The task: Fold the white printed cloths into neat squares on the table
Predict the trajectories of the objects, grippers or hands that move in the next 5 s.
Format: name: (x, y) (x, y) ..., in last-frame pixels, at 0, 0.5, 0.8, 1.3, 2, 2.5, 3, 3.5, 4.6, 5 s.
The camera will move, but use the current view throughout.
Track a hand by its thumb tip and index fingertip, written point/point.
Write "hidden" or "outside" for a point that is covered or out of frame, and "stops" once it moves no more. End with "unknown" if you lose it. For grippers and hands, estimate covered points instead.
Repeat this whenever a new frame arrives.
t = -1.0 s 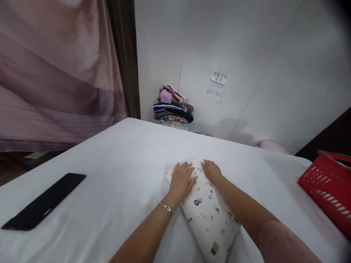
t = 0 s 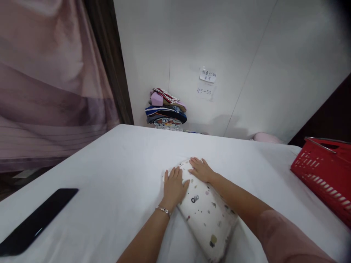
white printed cloth: (201, 202) (199, 201) (203, 199) (194, 189) (196, 191) (197, 192) (199, 197) (196, 193) (197, 200) (197, 200)
left hand: (188, 180)/(183, 169) (187, 179)/(183, 168) (179, 179)/(176, 170) (176, 185)/(172, 175) (223, 230)/(222, 218) (225, 236)/(228, 225) (179, 240)/(180, 219) (165, 231)/(167, 211) (188, 219)/(185, 202) (188, 219)/(185, 203)
right hand: (190, 170)/(189, 160) (192, 169)/(191, 161) (216, 176)/(215, 166) unknown

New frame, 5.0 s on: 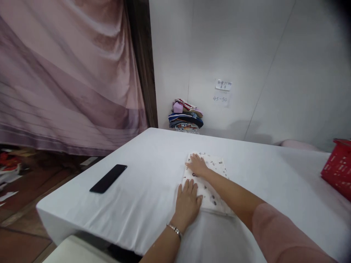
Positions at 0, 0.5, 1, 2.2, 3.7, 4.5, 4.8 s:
white printed cloth: (207, 182) (207, 182) (207, 182) (200, 172) (202, 176) stops
left hand: (200, 195)/(198, 184) (200, 195)/(199, 184) (199, 194)/(199, 184) (187, 183)/(175, 174) (181, 187)/(183, 186) (176, 188)/(177, 186) (174, 191)/(177, 187)
right hand: (187, 164)/(190, 158) (202, 162)/(206, 155) (214, 166)/(215, 162) unknown

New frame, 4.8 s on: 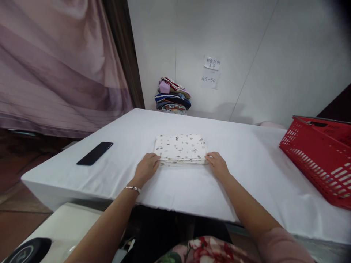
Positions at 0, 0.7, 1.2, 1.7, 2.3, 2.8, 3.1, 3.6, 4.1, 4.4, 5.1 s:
left hand: (158, 161)/(161, 159) (153, 165)/(158, 161) (163, 159)/(166, 153) (176, 169)/(175, 159) (167, 151)/(165, 146) (162, 150)/(162, 146) (162, 151)/(163, 147) (162, 150)/(163, 147) (161, 151)/(162, 148) (154, 143)/(153, 141) (160, 136)/(158, 135)
right hand: (208, 159)/(203, 158) (208, 163)/(204, 158) (205, 161)/(203, 157) (186, 150)/(189, 144) (200, 138)/(200, 140) (200, 137)/(201, 140) (200, 136)/(201, 137) (199, 137)/(200, 139) (199, 138)/(200, 139) (199, 136)/(200, 137) (197, 135)/(197, 133)

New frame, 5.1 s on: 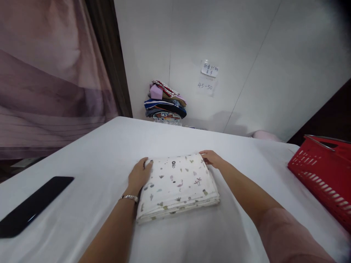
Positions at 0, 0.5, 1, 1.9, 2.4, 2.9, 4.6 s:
right hand: (200, 157)/(199, 154) (203, 157)/(202, 153) (209, 175)/(204, 161) (217, 178)/(217, 176) (216, 182)/(218, 184) (206, 169)/(209, 172) unknown

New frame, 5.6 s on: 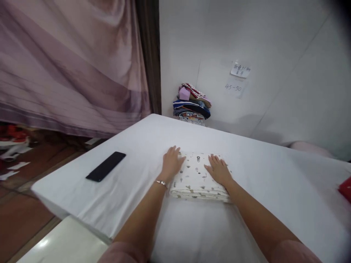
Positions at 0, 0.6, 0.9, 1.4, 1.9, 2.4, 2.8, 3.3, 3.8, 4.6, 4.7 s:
white printed cloth: (199, 175) (201, 174) (203, 177) (199, 181) stops
left hand: (184, 159)/(180, 150) (186, 172)/(184, 164) (178, 183)/(169, 175) (165, 181)/(161, 174) (188, 193)/(189, 193) (189, 191)/(188, 195) (189, 198)/(190, 194) (189, 194)/(189, 196) (186, 191)/(188, 192) (191, 195)/(190, 195) (191, 195)/(191, 196)
right hand: (206, 166)/(208, 157) (218, 178)/(216, 171) (225, 202)/(222, 184) (218, 218)/(214, 200) (212, 201)/(208, 204) (213, 205)/(213, 210) (211, 209)/(209, 207) (213, 207)/(208, 206) stops

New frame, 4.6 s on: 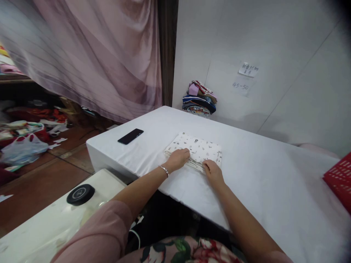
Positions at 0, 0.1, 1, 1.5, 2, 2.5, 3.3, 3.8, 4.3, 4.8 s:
left hand: (188, 158)/(188, 159) (188, 158)/(188, 160) (185, 158)/(186, 160) (191, 162)/(191, 163) (190, 162)/(188, 164) (185, 162)/(190, 161) (165, 153)/(169, 151) (182, 150)/(185, 147) (188, 155)/(189, 151) (217, 164)/(212, 162)
right hand: (205, 165)/(202, 166) (205, 165)/(202, 166) (203, 168)/(200, 165) (204, 167)/(202, 169) (203, 169)/(201, 165) (202, 169)/(199, 166) (202, 171)/(198, 168) (200, 171)/(195, 169) (223, 165)/(220, 162) (219, 163)/(219, 165)

